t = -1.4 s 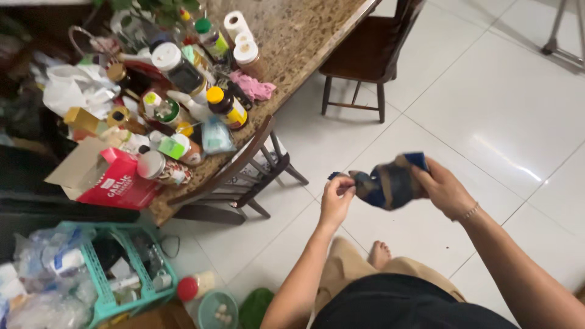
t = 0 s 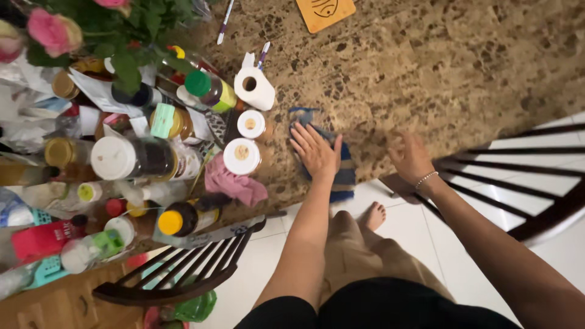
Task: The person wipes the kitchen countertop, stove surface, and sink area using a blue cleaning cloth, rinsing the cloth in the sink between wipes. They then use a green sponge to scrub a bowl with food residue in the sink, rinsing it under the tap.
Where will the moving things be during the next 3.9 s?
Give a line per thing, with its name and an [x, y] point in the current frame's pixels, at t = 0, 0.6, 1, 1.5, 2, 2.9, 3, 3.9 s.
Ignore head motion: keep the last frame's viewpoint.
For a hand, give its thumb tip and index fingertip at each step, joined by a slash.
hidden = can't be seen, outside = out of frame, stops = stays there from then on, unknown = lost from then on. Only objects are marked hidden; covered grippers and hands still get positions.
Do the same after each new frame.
blue striped cloth: [327, 157] [300, 49] [302, 47] [356, 107] [348, 96] [328, 65] [318, 32] outside
wooden fish trivet: [325, 9] outside [333, 15] [362, 12] [362, 12] outside outside outside
left hand: [339, 136]/[304, 125] [297, 13]/[273, 6] [304, 25]/[290, 7] [356, 56]/[347, 52] outside [331, 27]/[312, 17] outside [341, 0]/outside
right hand: [390, 151]/[395, 133] [407, 115]/[417, 88] [406, 124]/[415, 97] [407, 124]/[415, 98] [408, 123]/[416, 97] [406, 123]/[414, 96] [406, 122]/[414, 95] [401, 129]/[410, 102]

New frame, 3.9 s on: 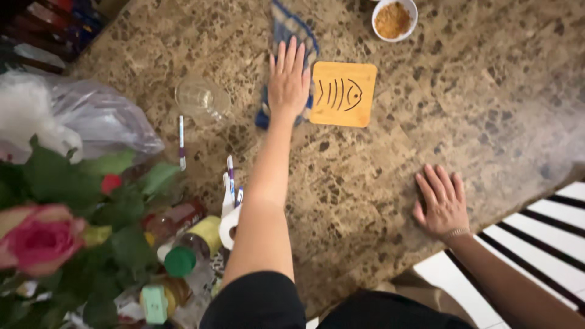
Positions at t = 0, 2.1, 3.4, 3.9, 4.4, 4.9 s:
blue striped cloth: [291, 59] [418, 2] [480, 125] [441, 202] [325, 196] [400, 178]
wooden fish trivet: [342, 94] [342, 94] [342, 94] [342, 94] [270, 203] [273, 210]
left hand: [308, 67]/[302, 42] outside [552, 140]/[575, 108] [396, 198]/[404, 187] [310, 200]/[279, 193] [236, 139]/[214, 146]
right hand: [416, 203]/[419, 174] [452, 137]/[473, 103] [521, 237]/[534, 219] [405, 238]/[413, 207] [331, 229]/[314, 211] [393, 197]/[391, 174]

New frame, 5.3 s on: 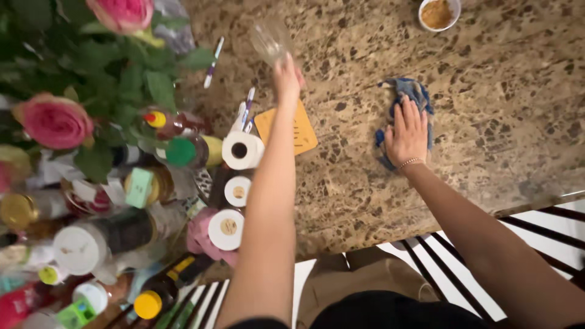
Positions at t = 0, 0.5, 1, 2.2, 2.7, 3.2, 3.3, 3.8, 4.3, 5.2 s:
blue striped cloth: [407, 110] [388, 108] [276, 204] [364, 178] [364, 178] [364, 178] [364, 178] [364, 178] [364, 178] [293, 212]
clear glass mug: [271, 41] [332, 212] [285, 254] [293, 237] [297, 223] [308, 214] [307, 210] [316, 249] [316, 273] hidden
small bowl of brown seasoning: [439, 13] [439, 13] hidden hidden [400, 61] [400, 61] [400, 61] [400, 61] hidden hidden
small white bowl with red sauce: hidden hidden hidden hidden hidden hidden hidden [311, 230] [299, 251] outside
left hand: [287, 40]/[296, 52] [334, 238]/[341, 247] [300, 282]/[309, 285] [305, 260]/[318, 268] [313, 250]/[325, 260] [324, 242]/[324, 250] [325, 238]/[325, 244] [324, 263]/[323, 264] [311, 288]/[313, 285] outside
right hand: [387, 124]/[398, 99] [362, 140]/[371, 111] [307, 240]/[281, 234] unknown

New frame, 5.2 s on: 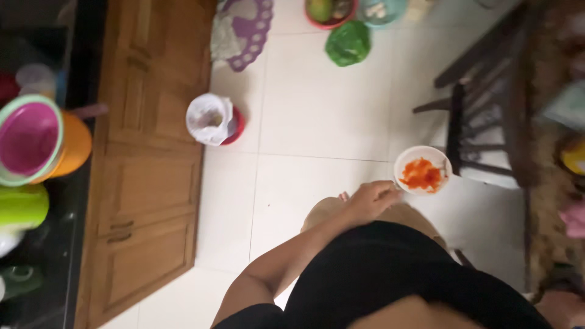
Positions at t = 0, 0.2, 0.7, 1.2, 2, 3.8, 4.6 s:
blue striped cloth: [559, 279] [502, 207] [384, 61] outside outside outside outside
small white bowl with red sauce: [422, 171] [358, 133] [242, 63] [172, 14] outside [82, 8] [82, 8]
left hand: [401, 194]/[396, 200] [347, 158]/[348, 165] [248, 78]/[255, 88] [181, 22]/[193, 30] outside unknown
right hand: [548, 276]/[562, 271] [491, 238]/[495, 237] [391, 40]/[390, 41] outside outside outside outside/[48, 6]

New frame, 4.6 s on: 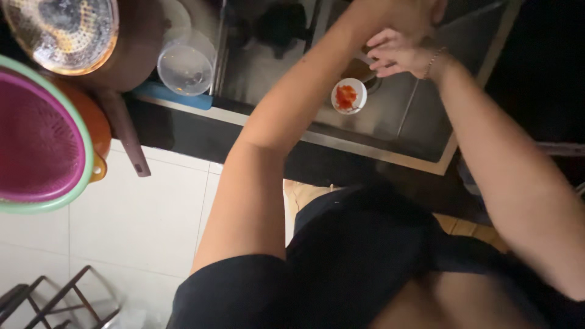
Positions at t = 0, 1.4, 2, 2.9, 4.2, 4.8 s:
dark green scrubbing sponge: [282, 26] [318, 8] outside [404, 44] [387, 31] [387, 34]
steel wool scourer: hidden [303, 55] [285, 42] [277, 86] stops
green dish soap bottle: hidden hidden outside outside [419, 131] [426, 132]
right hand: [368, 53]/[362, 46] [311, 17]/outside outside [449, 52]/[453, 36] [421, 113]/[410, 123] [426, 117]/[419, 121]

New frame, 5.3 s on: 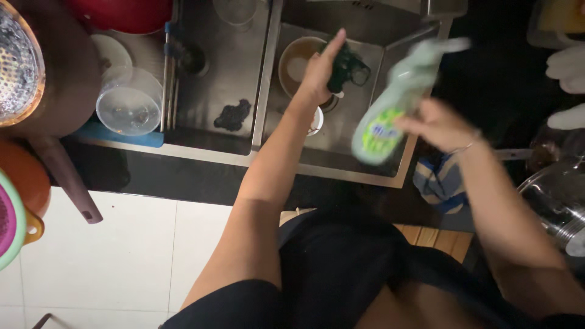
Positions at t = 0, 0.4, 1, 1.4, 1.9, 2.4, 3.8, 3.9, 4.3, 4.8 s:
small white bowl with red sauce: [315, 121] [315, 121] [315, 121] [315, 121] [308, 114] [311, 76] [321, 75] stops
dark green scrubbing sponge: [346, 69] [342, 75] [359, 94] [362, 101] [358, 128] [371, 143] [366, 138] [365, 137] [357, 124] [356, 129]
green dish soap bottle: [395, 108] outside stops
white soup spoon: [297, 68] [297, 68] [297, 68] [297, 68] [297, 68] [297, 68] [324, 30] [323, 34] [319, 27] [318, 31]
left hand: [342, 41]/[345, 50] [342, 57]/[343, 53] [366, 80]/[358, 66] [365, 96]/[353, 80] [308, 108]/[310, 97] [313, 67]/[310, 57] [315, 66]/[311, 52] [315, 65]/[311, 51] [314, 68]/[311, 53] [311, 65]/[307, 49]
right hand: [395, 121]/[393, 109] outside [371, 90]/[358, 84] [368, 95]/[344, 95] [367, 109]/[357, 110] [381, 125]/[367, 124] [374, 121]/[362, 123] [372, 118]/[360, 119] [364, 107]/[356, 107] [363, 111]/[354, 112]

